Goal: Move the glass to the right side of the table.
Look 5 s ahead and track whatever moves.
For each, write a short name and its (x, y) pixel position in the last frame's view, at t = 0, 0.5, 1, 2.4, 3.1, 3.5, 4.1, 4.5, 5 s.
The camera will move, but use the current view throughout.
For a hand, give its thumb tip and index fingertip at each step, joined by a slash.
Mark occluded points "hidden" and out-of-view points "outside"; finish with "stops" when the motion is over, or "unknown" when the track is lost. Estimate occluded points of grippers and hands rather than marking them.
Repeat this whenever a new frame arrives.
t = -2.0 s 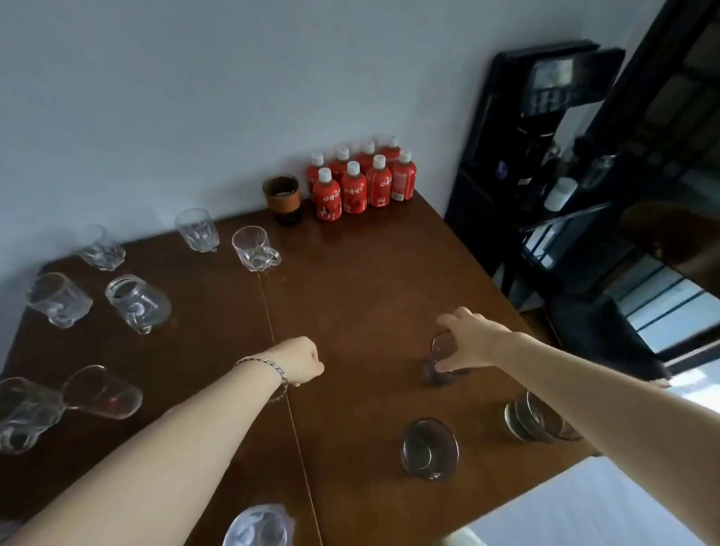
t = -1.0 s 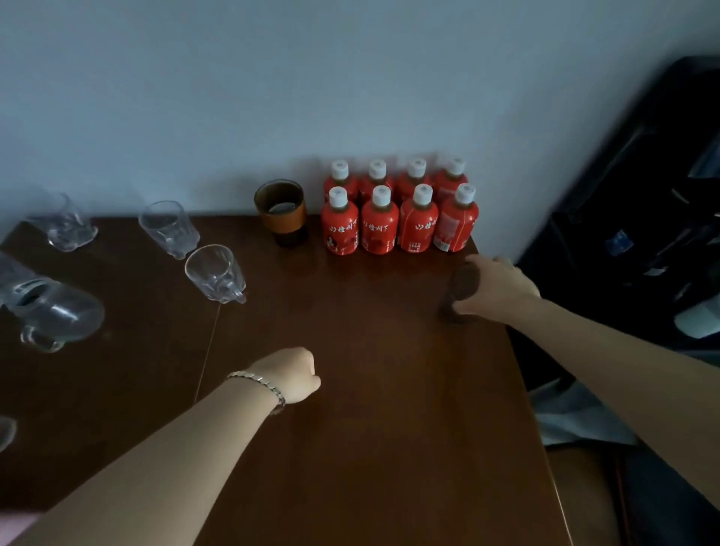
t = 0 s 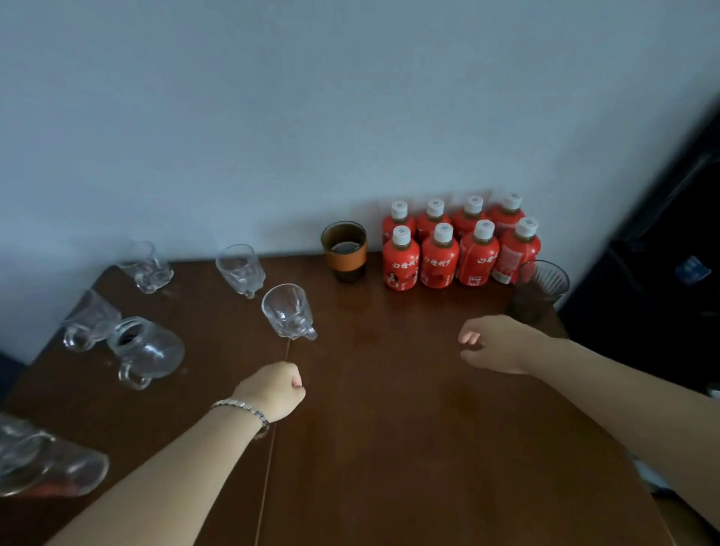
clear glass mug: (289, 312) (286, 309) (352, 327) (470, 299) stops
brown cup with orange sleeve: (345, 250) (345, 250) (345, 250) (345, 250) (345, 250) (339, 249) (364, 302) (391, 295) (397, 294)
left hand: (299, 380)/(300, 384) (294, 325)/(267, 282) (363, 347)/(341, 297) (427, 366)/(416, 371) (251, 343)/(238, 358) (249, 323)/(248, 325) (246, 337)/(243, 346) (246, 359)/(247, 362) (214, 362)/(219, 361)
right hand: (459, 352)/(458, 339) (394, 367)/(399, 361) (527, 403)/(533, 398) (578, 385)/(576, 385) (341, 294)/(355, 266) (319, 258)/(347, 217) (336, 310)/(367, 258) (362, 296)/(413, 259) (341, 319)/(357, 290)

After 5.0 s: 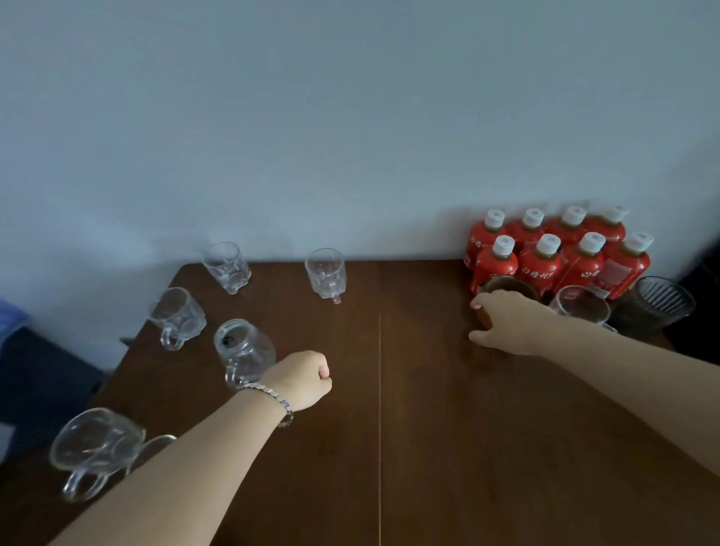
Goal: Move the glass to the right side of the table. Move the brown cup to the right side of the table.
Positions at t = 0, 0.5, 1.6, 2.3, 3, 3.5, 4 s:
glass jar with handle: (244, 350) (240, 350) (423, 307) stops
clear tumbler with red print: (152, 454) (152, 454) (152, 454) (152, 454) (152, 454) (150, 481) (251, 441)
left hand: (328, 372)/(327, 370) (246, 355)/(203, 317) (440, 314)/(415, 286) (448, 394)/(433, 402) (137, 539)/outside (68, 528)/outside (145, 484)/(137, 495)
right hand: (465, 332)/(471, 302) (383, 405)/(385, 385) (534, 405)/(536, 394) (592, 472)/(584, 447) (382, 517)/(380, 474) (135, 514)/(166, 421) (233, 471)/(252, 401)

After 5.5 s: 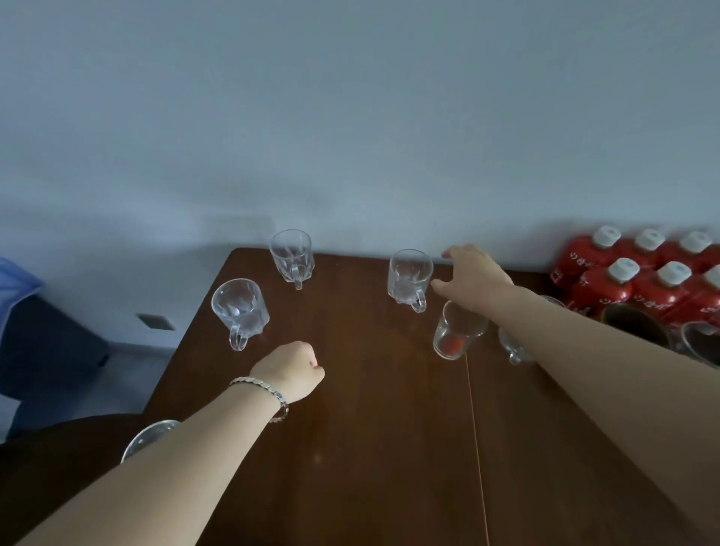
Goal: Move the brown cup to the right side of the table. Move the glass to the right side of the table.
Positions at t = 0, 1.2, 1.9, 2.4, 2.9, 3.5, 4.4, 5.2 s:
clear glass mug: (409, 278) (471, 460) outside outside outside stops
left hand: (315, 362)/(314, 371) (328, 458)/(316, 472) (637, 536)/outside (656, 504)/(648, 515) (676, 526)/(657, 535) outside outside outside
right hand: (432, 278)/(444, 256) (469, 507)/(479, 426) outside outside outside outside outside outside

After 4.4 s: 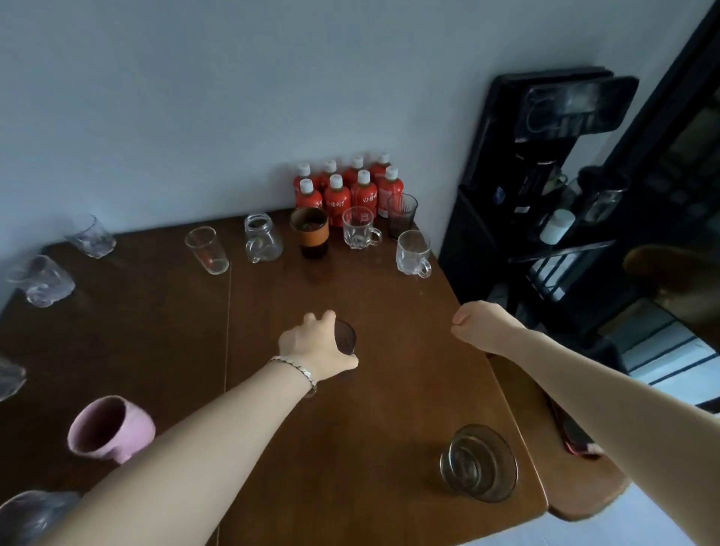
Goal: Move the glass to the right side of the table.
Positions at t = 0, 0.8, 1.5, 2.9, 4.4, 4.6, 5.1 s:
gray glass tumbler: (341, 341) (363, 256) stops
dark green-tinted glass: (478, 463) (478, 463) (478, 463) (333, 303) (316, 269) stops
pink ceramic mug: (110, 429) (110, 429) (110, 429) (110, 429) (122, 422) (126, 422) (207, 309)
left hand: (358, 352)/(334, 315) (372, 253)/(356, 228) (356, 292)/(350, 293) (214, 347)/(217, 352) (110, 445)/(116, 386) (120, 448)/(120, 390) (213, 317)/(198, 284)
right hand: (453, 326)/(452, 320) (427, 288)/(426, 291) (435, 304)/(436, 305) (310, 310)/(322, 267) (222, 384)/(237, 371) (235, 391)/(252, 379) (304, 334)/(316, 328)

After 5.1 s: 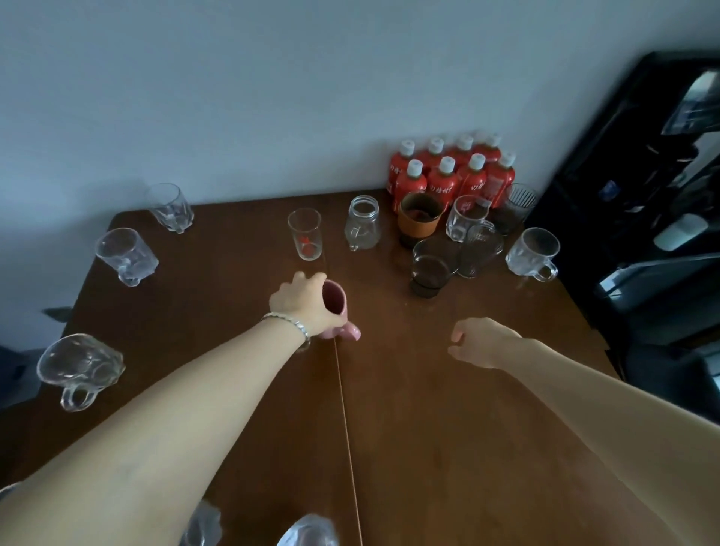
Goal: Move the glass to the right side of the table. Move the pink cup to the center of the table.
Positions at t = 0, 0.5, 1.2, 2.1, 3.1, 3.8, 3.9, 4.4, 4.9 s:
pink ceramic mug: (333, 307) (378, 268) (369, 270) stops
clear glass mug: (200, 526) (200, 526) (200, 526) (200, 512) (305, 283) stops
clear glass mug: (308, 533) (308, 533) (308, 533) (308, 533) (308, 533) (308, 533) (308, 533) (330, 529) (483, 350)
left hand: (351, 320)/(324, 279) (396, 277)/(372, 245) (254, 359)/(250, 367) (140, 435)/(142, 435) (208, 353)/(208, 361) (285, 440)/(283, 429) (323, 477)/(310, 450) (360, 536)/(342, 474) (511, 361)/(486, 319)
right hand: (448, 345)/(452, 337) (458, 323)/(459, 320) (382, 355)/(380, 345) outside/(183, 481) (290, 292)/(305, 254) (384, 420)/(398, 414) (410, 441)/(422, 440) (480, 484)/(485, 468) (605, 373)/(604, 377)

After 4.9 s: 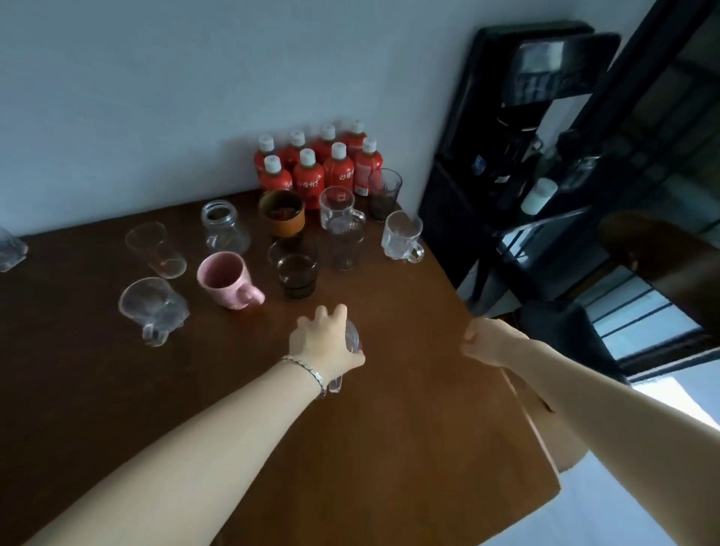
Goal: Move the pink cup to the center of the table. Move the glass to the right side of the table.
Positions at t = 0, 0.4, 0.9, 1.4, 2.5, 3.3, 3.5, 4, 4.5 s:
clear glass mug: (343, 344) (422, 282) (446, 294) stops
clear glass mug: hidden hidden hidden hidden outside (30, 487) (199, 399) (368, 299) (375, 300)
left hand: (363, 352)/(342, 313) (441, 291)/(425, 258) (463, 305)/(455, 266) (375, 342)/(369, 347) outside outside (35, 465)/(44, 465) (216, 399)/(216, 403) (207, 407)/(207, 414)
right hand: (463, 344)/(466, 347) (503, 309)/(501, 308) (500, 307)/(497, 306) (472, 335)/(471, 327) outside (45, 508)/(61, 416) (203, 420)/(220, 339) (363, 316)/(377, 271) (367, 316)/(384, 275)

